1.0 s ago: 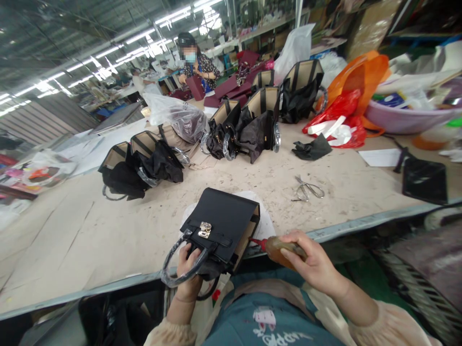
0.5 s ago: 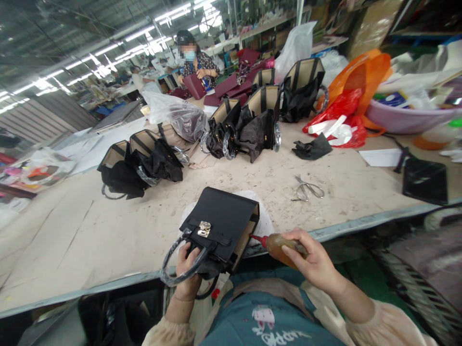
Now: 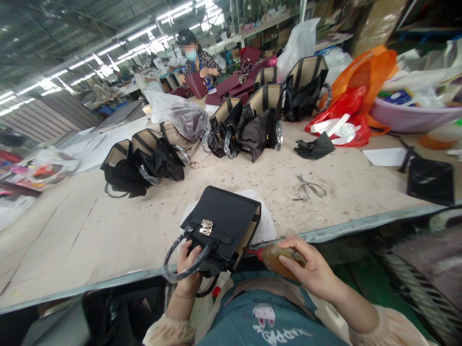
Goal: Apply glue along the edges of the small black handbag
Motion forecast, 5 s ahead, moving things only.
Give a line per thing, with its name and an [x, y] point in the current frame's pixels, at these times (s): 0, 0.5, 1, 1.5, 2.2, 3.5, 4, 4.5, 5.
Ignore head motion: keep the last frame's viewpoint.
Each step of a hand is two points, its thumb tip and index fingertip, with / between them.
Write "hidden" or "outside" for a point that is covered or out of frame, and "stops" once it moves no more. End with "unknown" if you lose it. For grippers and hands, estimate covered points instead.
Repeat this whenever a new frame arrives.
small black handbag with gold clasp: [222, 226] [222, 226] hidden hidden [221, 225] [221, 223] [221, 222] [222, 220] [224, 216]
amber glue bottle with red nozzle: [280, 259] [281, 260] [277, 268] [283, 246] [284, 245] [287, 243] [288, 236] [286, 247] [290, 238]
right hand: [284, 255]/[280, 249] [284, 255]/[282, 248] [280, 263]/[278, 256] [286, 243]/[285, 237] [287, 242]/[285, 237] [291, 240]/[289, 235] [292, 233]/[291, 227] [290, 242]/[288, 236] [292, 232]/[292, 227]

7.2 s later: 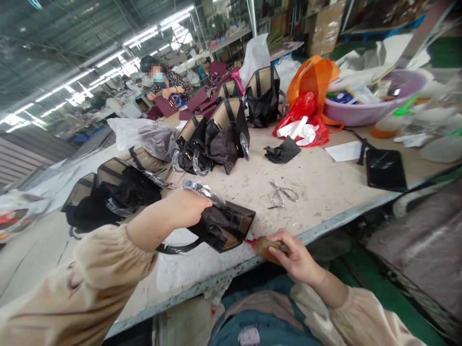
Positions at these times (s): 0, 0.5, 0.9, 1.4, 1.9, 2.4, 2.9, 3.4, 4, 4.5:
small black handbag with gold clasp: [219, 221] [224, 214] [226, 215] [227, 214] [228, 213] [229, 212] [229, 211] [229, 211] [219, 216] [223, 220]
amber glue bottle with red nozzle: [268, 249] [271, 244] [268, 245] [268, 245] [270, 242] [273, 238] [277, 234] [272, 240] [280, 240] [277, 241]
left hand: [197, 210]/[207, 214] [208, 198]/[214, 203] [204, 202]/[214, 204] [205, 200]/[212, 202] [205, 198]/[213, 201] [208, 195]/[214, 198] [209, 194]/[215, 197] [211, 193]/[218, 195] [208, 198]/[216, 198] [207, 198]/[215, 198]
right hand: [273, 248]/[270, 243] [276, 243]/[273, 239] [274, 245]/[269, 242] [275, 246]/[271, 244] [277, 241]/[273, 239] [278, 239]/[275, 236] [280, 234]/[279, 230] [276, 237]/[277, 232] [284, 234]/[289, 225] [278, 234]/[282, 226]

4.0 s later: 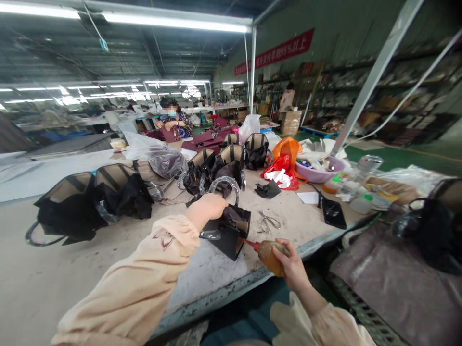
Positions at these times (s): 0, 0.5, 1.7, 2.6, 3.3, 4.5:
small black handbag with gold clasp: [225, 228] [228, 231] [233, 228] [234, 225] stops
amber glue bottle with red nozzle: [271, 256] [268, 257] [266, 258] [269, 245] stops
left hand: [220, 210]/[223, 212] [219, 210]/[223, 213] [217, 207]/[221, 210] [222, 201]/[226, 205] [225, 200]/[229, 203] [230, 198]/[233, 202]
right hand: [275, 248]/[278, 244] [270, 249]/[272, 245] [268, 255]/[268, 252] [272, 243]/[270, 239] stops

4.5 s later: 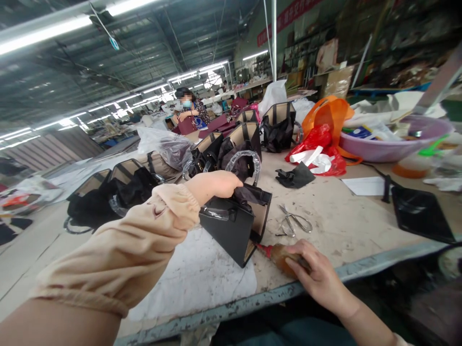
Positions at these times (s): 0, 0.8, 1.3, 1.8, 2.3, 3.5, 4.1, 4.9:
amber glue bottle with red nozzle: [286, 260] [283, 256] [289, 261] [285, 255] [286, 261] [287, 257] [294, 255] [295, 259]
right hand: [290, 259]/[286, 254] [292, 265]/[283, 260] [293, 258]/[290, 252] [297, 264]/[285, 259] [292, 263]/[285, 258] [294, 261]/[287, 256] [300, 257]/[298, 251] [296, 252]/[297, 246]

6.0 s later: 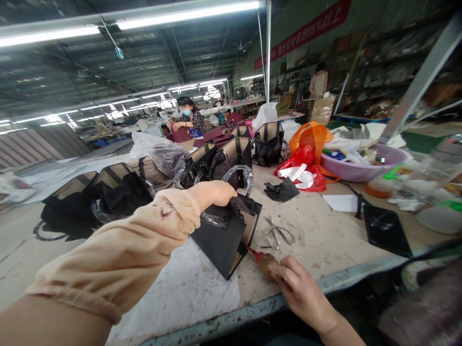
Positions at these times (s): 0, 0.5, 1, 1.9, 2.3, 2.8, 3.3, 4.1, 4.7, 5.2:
amber glue bottle with red nozzle: [271, 267] [277, 262] [279, 255] [281, 262] [286, 254] [285, 261] [284, 253] [285, 251] [291, 243] [288, 248]
right hand: [279, 276]/[269, 270] [284, 268]/[278, 261] [285, 257]/[282, 252] [285, 259]/[282, 255] [292, 254]/[291, 250] [289, 258]/[288, 254] [289, 254]/[288, 250] [290, 250]/[287, 246] [296, 243]/[295, 239] [293, 245]/[290, 241]

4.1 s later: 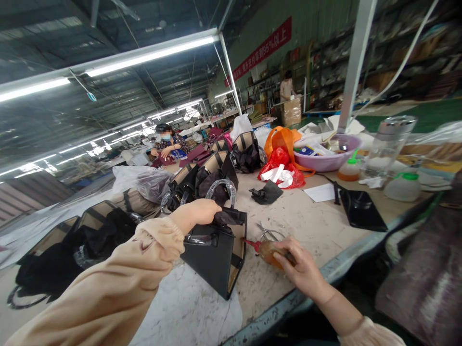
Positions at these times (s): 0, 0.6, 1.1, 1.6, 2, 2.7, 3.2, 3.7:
amber glue bottle with red nozzle: [274, 255] [278, 245] [276, 251] [278, 240] [278, 244] [281, 243] [278, 237] [280, 239]
right hand: [278, 253]/[275, 248] [282, 244]/[280, 240] [280, 246]/[277, 243] [283, 237]/[281, 234] [282, 239]/[280, 235] [283, 239]/[282, 235] [282, 234]/[281, 228] [284, 236]/[283, 230]

